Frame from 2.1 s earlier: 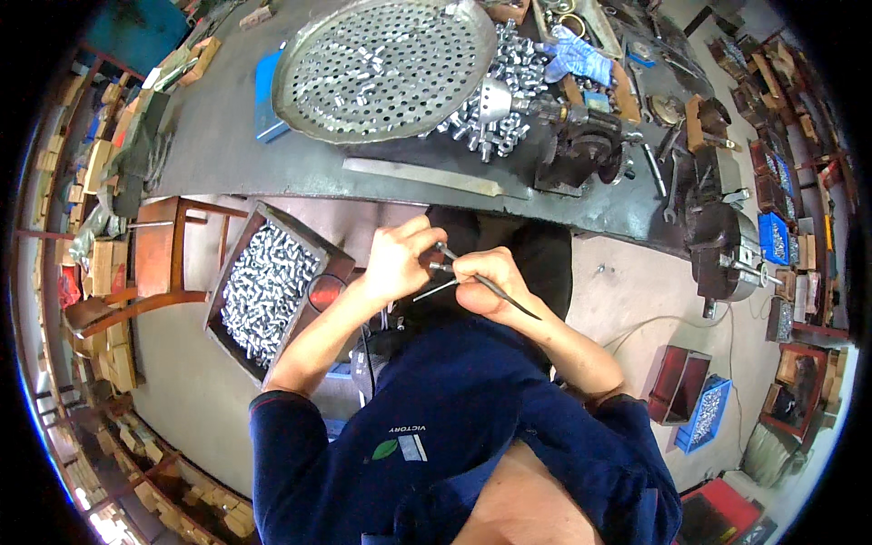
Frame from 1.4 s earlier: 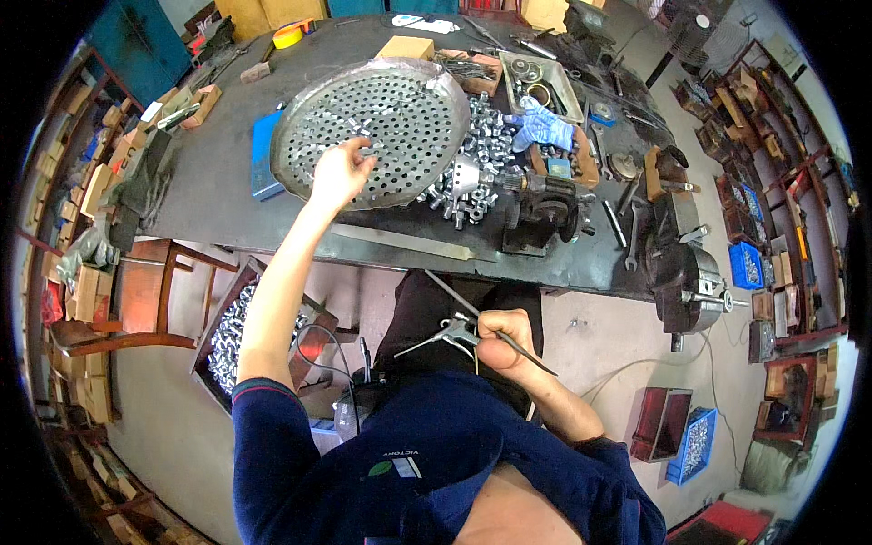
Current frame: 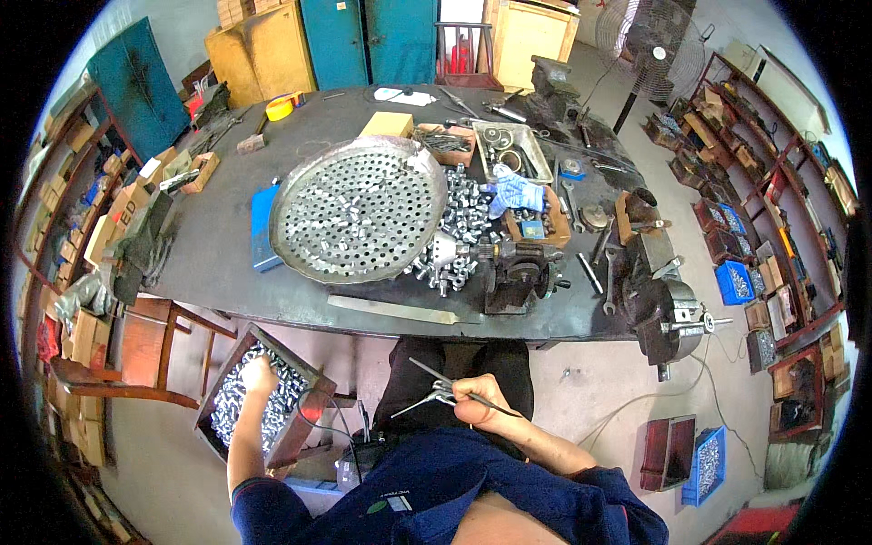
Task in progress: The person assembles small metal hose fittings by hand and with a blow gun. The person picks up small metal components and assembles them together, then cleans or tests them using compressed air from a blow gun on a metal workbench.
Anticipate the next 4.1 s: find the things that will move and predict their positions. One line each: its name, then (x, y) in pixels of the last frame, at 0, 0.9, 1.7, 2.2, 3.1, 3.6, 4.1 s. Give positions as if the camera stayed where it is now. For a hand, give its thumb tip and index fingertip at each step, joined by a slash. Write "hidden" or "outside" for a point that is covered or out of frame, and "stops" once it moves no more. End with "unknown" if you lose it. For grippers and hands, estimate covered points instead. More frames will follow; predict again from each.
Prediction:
slender metal hand file: (466, 391) (457, 382) (452, 384) (456, 392) (483, 366) (484, 376) (474, 381)
small metal plug gauge: hidden (430, 377) (432, 377) (437, 393) (462, 363) (467, 374) (454, 379)
small metal hose fitting: hidden (388, 369) (416, 373) (379, 348) (375, 296) hidden hidden
left hand: (273, 370)/(267, 364) (379, 377)/(391, 362) (418, 381)/(420, 367) (379, 356)/(380, 344) (379, 304)/(380, 292) (278, 294)/(274, 280) (282, 365)/(277, 360)
right hand: (457, 407)/(473, 403) (439, 404)/(464, 393) (438, 402)/(454, 392) (447, 418)/(471, 404) (472, 387)/(490, 382) (480, 394)/(495, 390) (470, 399)/(485, 394)

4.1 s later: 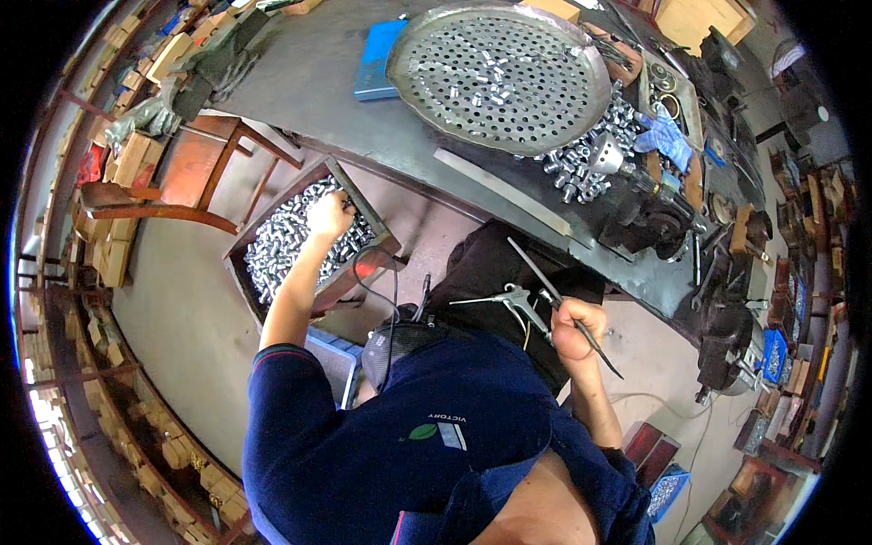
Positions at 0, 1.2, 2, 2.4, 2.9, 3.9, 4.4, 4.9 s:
slender metal hand file: (568, 309) (545, 305) (571, 316) (557, 311) (592, 306) (582, 308) (578, 308) (568, 309)
small metal plug gauge: (549, 297) (526, 291) (551, 306) (530, 293) (571, 292) (564, 295) (561, 295) (551, 299)
small metal hose fitting: (346, 204) (515, 284) (490, 227) (503, 244) (503, 129) hidden hidden hidden
small metal hose fitting: hidden hidden hidden hidden hidden hidden (328, 197) (412, 191)
left hand: (349, 206)/(345, 199) (507, 292)/(523, 276) (491, 238)/(498, 225) (500, 252)/(509, 240) (504, 143)/(507, 130) (336, 202)/(332, 193) (334, 199)/(330, 198) (406, 184)/(412, 184)
right hand: (555, 326)/(571, 329) (522, 324)/(546, 318) (553, 339)/(577, 336) (534, 321)/(558, 319) (570, 324)/(589, 327) unknown

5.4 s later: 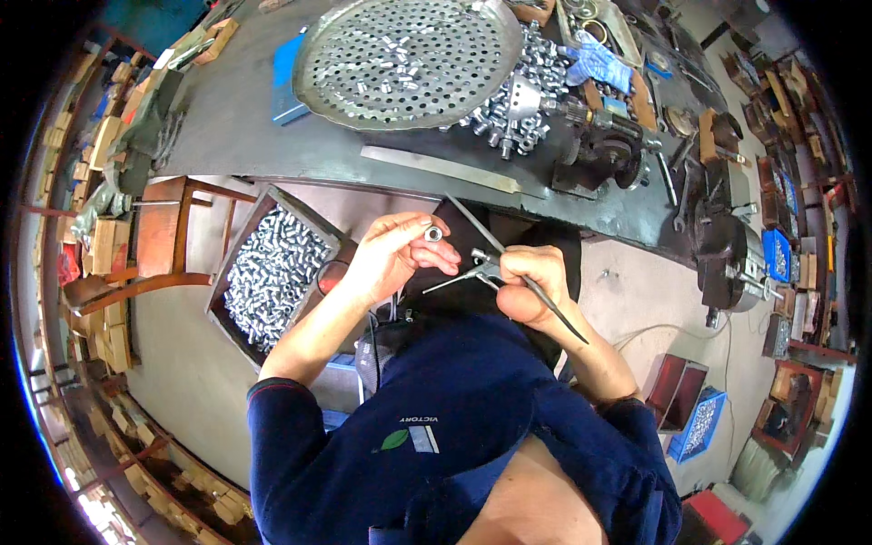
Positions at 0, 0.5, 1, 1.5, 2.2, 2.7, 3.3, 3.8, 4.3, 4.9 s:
slender metal hand file: (518, 268) (504, 271) (512, 267) (530, 291) (531, 266) (540, 273) (530, 269) (526, 281) (515, 283) (500, 282)
small metal plug gauge: (488, 258) (480, 259) (486, 258) (503, 289) (499, 255) (518, 267) (507, 264) (504, 278) (483, 268) (468, 267)
small metal hose fitting: (433, 234) (465, 255) (468, 249) (427, 218) (455, 208) (385, 86) hidden hidden hidden hidden
small metal hose fitting: hidden hidden hidden hidden hidden hidden hidden hidden (351, 223) (444, 258)
left hand: (418, 218)/(442, 231) (459, 255)/(462, 245) (469, 261)/(473, 243) (430, 227)/(432, 210) (450, 218)/(454, 199) (392, 99)/(384, 84) (293, 235)/(290, 225) (288, 240)/(287, 233) (354, 235)/(354, 216) (445, 268)/(451, 249)
right hand: (491, 300)/(525, 282) (475, 302)/(503, 285) (487, 287)/(517, 281) (515, 333)/(546, 311) (511, 287)/(534, 279) (526, 300)/(553, 295) (522, 294)/(541, 290) (512, 307)/(537, 299) (495, 310)/(526, 295) (477, 307)/(501, 288)

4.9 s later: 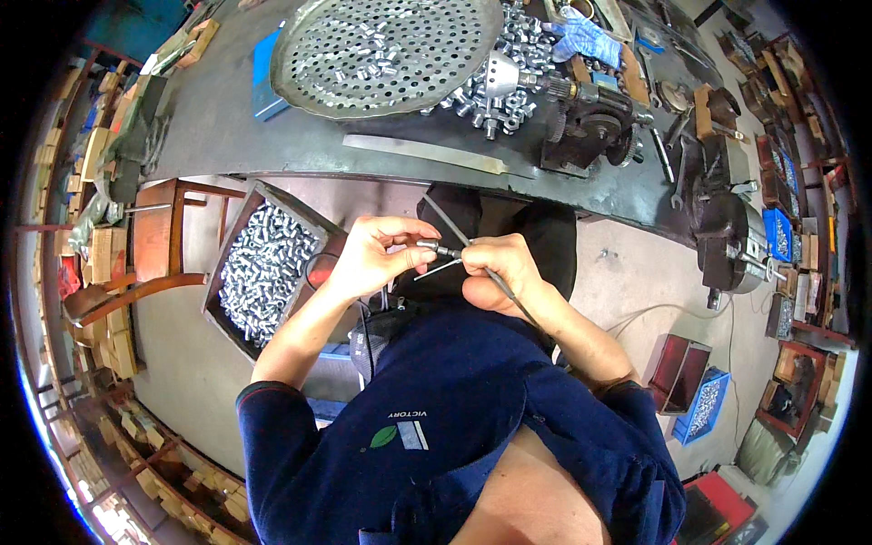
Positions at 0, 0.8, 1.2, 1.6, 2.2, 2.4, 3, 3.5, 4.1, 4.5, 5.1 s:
slender metal hand file: (486, 267) (492, 259) (512, 273) (474, 286) (498, 283) (529, 299) (531, 285) (515, 273) (517, 282) (487, 290) (485, 283)
small metal plug gauge: (452, 253) (464, 253) (486, 270) hidden hidden hidden (506, 275) (492, 269) (492, 277) (454, 282) (455, 267)
small metal hose fitting: (428, 245) (446, 248) (408, 212) (414, 217) (328, 114) (371, 86) (341, 71) hidden hidden hidden hidden
small metal hose fitting: hidden hidden hidden hidden hidden hidden hidden hidden (258, 237) (388, 248) (440, 264)
left hand: (429, 255)/(435, 235) (452, 257)/(458, 244) (412, 222)/(414, 206) (407, 226)/(414, 209) (342, 119)/(338, 104) (376, 98)/(364, 85) (342, 87)/(337, 66) (272, 237)/(266, 232) (265, 235)/(262, 235) (368, 238)/(390, 239) (434, 250)/(446, 257)
right hand: (464, 294)/(488, 274) (470, 279)/(492, 271) (496, 309)/(529, 291) (464, 314)/(489, 297) (475, 308)/(500, 299) (502, 302)/(529, 310) (515, 306)/(539, 303) (506, 296)/(524, 294) (497, 305)/(527, 300) (465, 325)/(502, 305) (472, 303)/(484, 292)

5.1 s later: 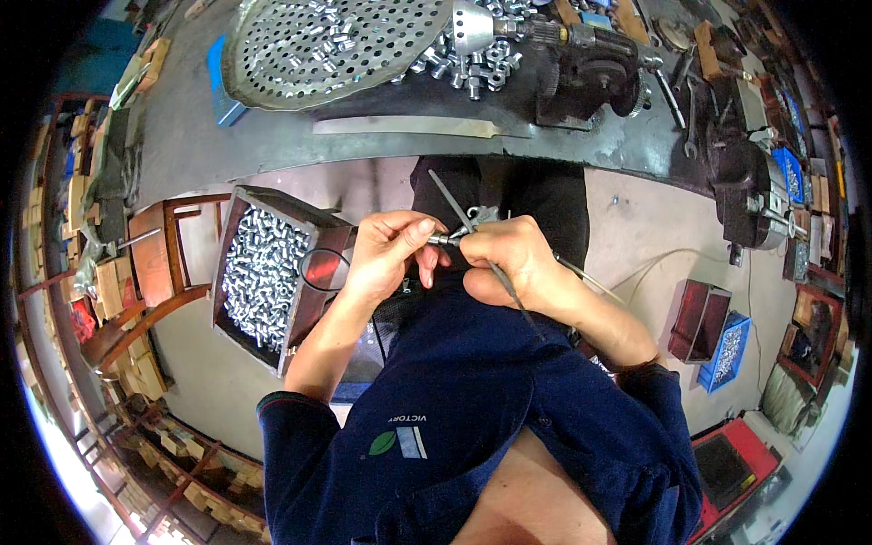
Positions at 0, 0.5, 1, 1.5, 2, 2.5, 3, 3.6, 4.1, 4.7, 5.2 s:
slender metal hand file: (488, 255) (497, 239) (492, 241) (496, 276) (482, 264) (525, 237) (519, 235) (517, 233) (500, 241) (481, 247) (478, 245)
small metal plug gauge: (452, 240) (455, 221) (458, 223) (458, 279) (430, 256) (492, 234) (495, 233) (491, 230) (471, 242) (443, 240) (448, 236)
small metal hose fitting: (436, 238) (408, 206) (436, 218) (384, 199) (404, 212) (346, 82) hidden hidden hidden hidden hidden
small metal hose fitting: hidden hidden hidden hidden hidden hidden hidden hidden (315, 215) (426, 237) (436, 234)
left hand: (428, 224)/(443, 229) (400, 209)/(410, 199) (443, 226)/(450, 209) (387, 203)/(385, 192) (398, 219)/(402, 205) (354, 88)/(351, 73) (232, 175)/(233, 178) (273, 246)/(271, 243) (302, 207)/(307, 199) (413, 225)/(432, 229) (432, 225)/(437, 227)
right hand: (475, 278)/(488, 264) (476, 263)/(496, 250) (471, 258)/(495, 247) (479, 325)/(518, 292) (449, 294)/(484, 268) (505, 268)/(540, 257) (515, 253)/(542, 259) (511, 253)/(534, 258) (494, 274)/(523, 260) (467, 280)/(489, 261) (466, 267)/(475, 256)

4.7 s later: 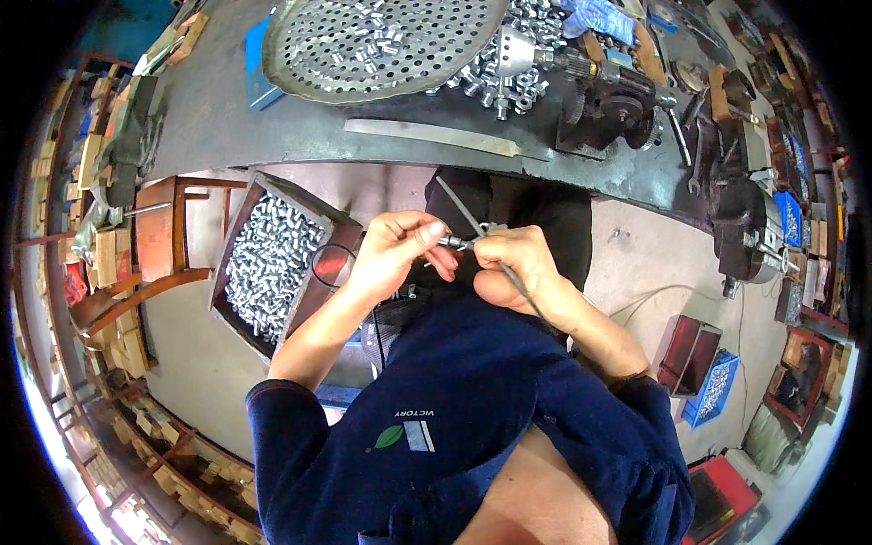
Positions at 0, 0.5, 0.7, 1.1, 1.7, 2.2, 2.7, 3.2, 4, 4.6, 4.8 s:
slender metal hand file: (496, 255) (492, 253) (494, 247) (522, 246) (523, 224) (552, 274) (547, 298) (541, 290) (537, 280) (499, 248) (495, 247)
small metal plug gauge: (462, 244) (465, 242) (468, 239) (494, 240) hidden hidden hidden hidden hidden (475, 238) (475, 235)
metal air blow gun: (488, 232) (488, 232) (488, 232) (488, 232) (496, 240) (520, 290) (515, 304) (510, 298) (499, 291) (474, 258) (474, 258)
small metal hose fitting: (446, 240) (454, 238) (456, 234) (444, 221) (455, 244) (489, 271) (453, 208) (449, 231) (428, 222) (462, 233) (467, 231)
left hand: (436, 227)/(451, 234) (452, 230)/(456, 232) (455, 227)/(457, 232) (440, 209)/(445, 203) (457, 243)/(456, 237) (497, 274)/(496, 272) (462, 210)/(464, 217) (453, 217)/(453, 228) (432, 212)/(432, 223) (454, 224)/(461, 226) (464, 227)/(469, 225)
right hand: (480, 284)/(503, 268) (479, 273)/(489, 263) (475, 273)/(497, 261) (504, 261)/(527, 262) (510, 230)/(518, 233) (544, 276)/(553, 290) (534, 308)/(542, 310) (526, 302)/(538, 304) (521, 293)/(532, 296) (481, 265)/(499, 260) (474, 257)/(498, 258)

